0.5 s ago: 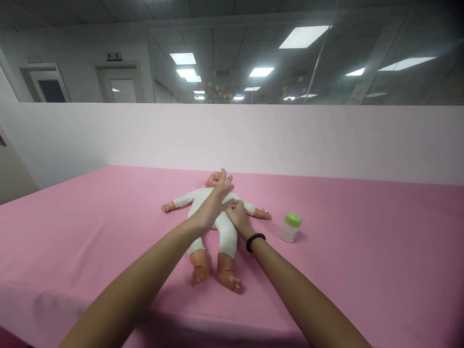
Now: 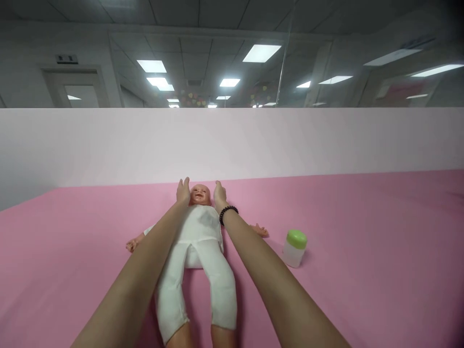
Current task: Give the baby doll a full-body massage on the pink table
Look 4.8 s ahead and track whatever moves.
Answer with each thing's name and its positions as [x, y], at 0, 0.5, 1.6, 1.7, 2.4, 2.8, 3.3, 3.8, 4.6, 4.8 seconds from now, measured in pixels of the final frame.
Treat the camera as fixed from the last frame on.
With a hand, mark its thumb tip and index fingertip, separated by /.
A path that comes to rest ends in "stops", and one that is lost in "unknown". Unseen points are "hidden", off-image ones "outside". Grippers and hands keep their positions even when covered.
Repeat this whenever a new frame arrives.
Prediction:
left hand: [188, 178]/[183, 179] [197, 188]/[196, 186] unknown
right hand: [217, 182]/[216, 186] [201, 187]/[199, 184] [200, 191]/[200, 185] [200, 190]/[200, 184] [200, 190]/[200, 185] [200, 191]/[200, 184] [200, 191]/[200, 185] [199, 191]/[200, 185] [204, 191]/[200, 190] [204, 192]/[200, 190]

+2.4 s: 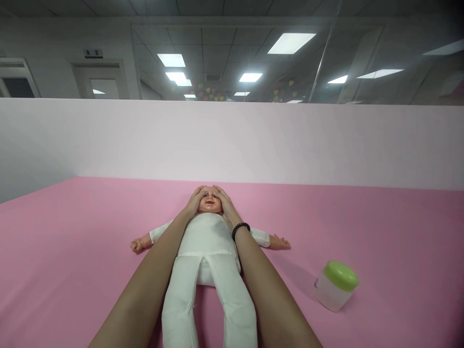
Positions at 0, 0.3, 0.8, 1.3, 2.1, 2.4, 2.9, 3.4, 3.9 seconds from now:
left hand: [208, 192]/[207, 188] [209, 192]/[208, 187] [209, 192]/[208, 187] [209, 192]/[208, 187] [208, 209]/[205, 186] stops

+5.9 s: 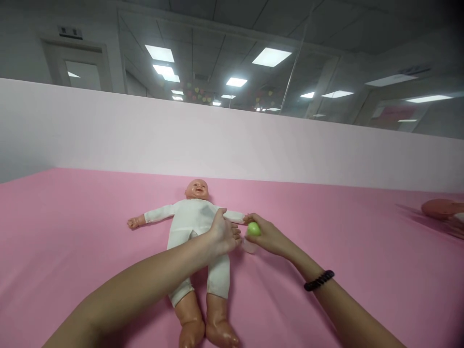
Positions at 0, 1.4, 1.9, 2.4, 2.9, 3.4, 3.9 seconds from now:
clear bottle with green lid: [252, 238] [278, 237] stops
right hand: [251, 236]/[245, 223] [213, 193]/[217, 168] [215, 186]/[210, 180] [191, 216]/[186, 205] [198, 222]/[190, 212] [205, 222]/[196, 212] [201, 219]/[201, 209]

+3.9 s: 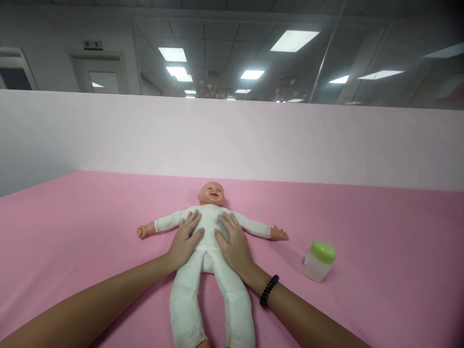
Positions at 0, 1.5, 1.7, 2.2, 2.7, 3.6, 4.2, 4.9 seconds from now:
left hand: [204, 228]/[204, 213] [205, 232]/[212, 220] [203, 230]/[200, 213] [206, 234]/[211, 219] [203, 231]/[207, 220] [159, 225]/[157, 222] [169, 206]/[168, 206] [166, 207]/[165, 208]
right hand: [216, 230]/[216, 216] [212, 234]/[206, 218] [214, 231]/[213, 214] [211, 233]/[207, 217] [222, 227]/[214, 223] [265, 229]/[267, 220] [267, 210]/[267, 206] [267, 214]/[270, 213]

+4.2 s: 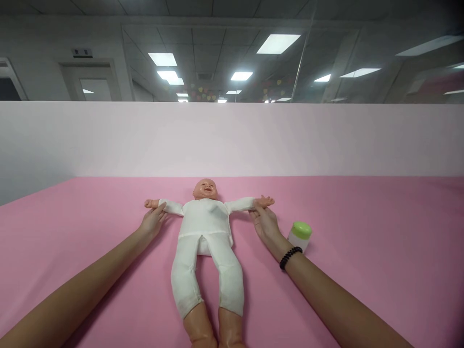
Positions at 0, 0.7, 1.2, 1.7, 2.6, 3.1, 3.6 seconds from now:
left hand: [166, 203]/[165, 203] [163, 204]/[163, 205] [185, 221]/[185, 209] [162, 210]/[156, 209] [162, 208]/[161, 207] [188, 223]/[190, 212] [162, 205]/[159, 205]
right hand: [253, 199]/[254, 197] [253, 204]/[257, 203] [227, 221]/[225, 209] [258, 209]/[261, 206] [259, 210]/[259, 211] [228, 228]/[224, 215] [259, 209]/[258, 207]

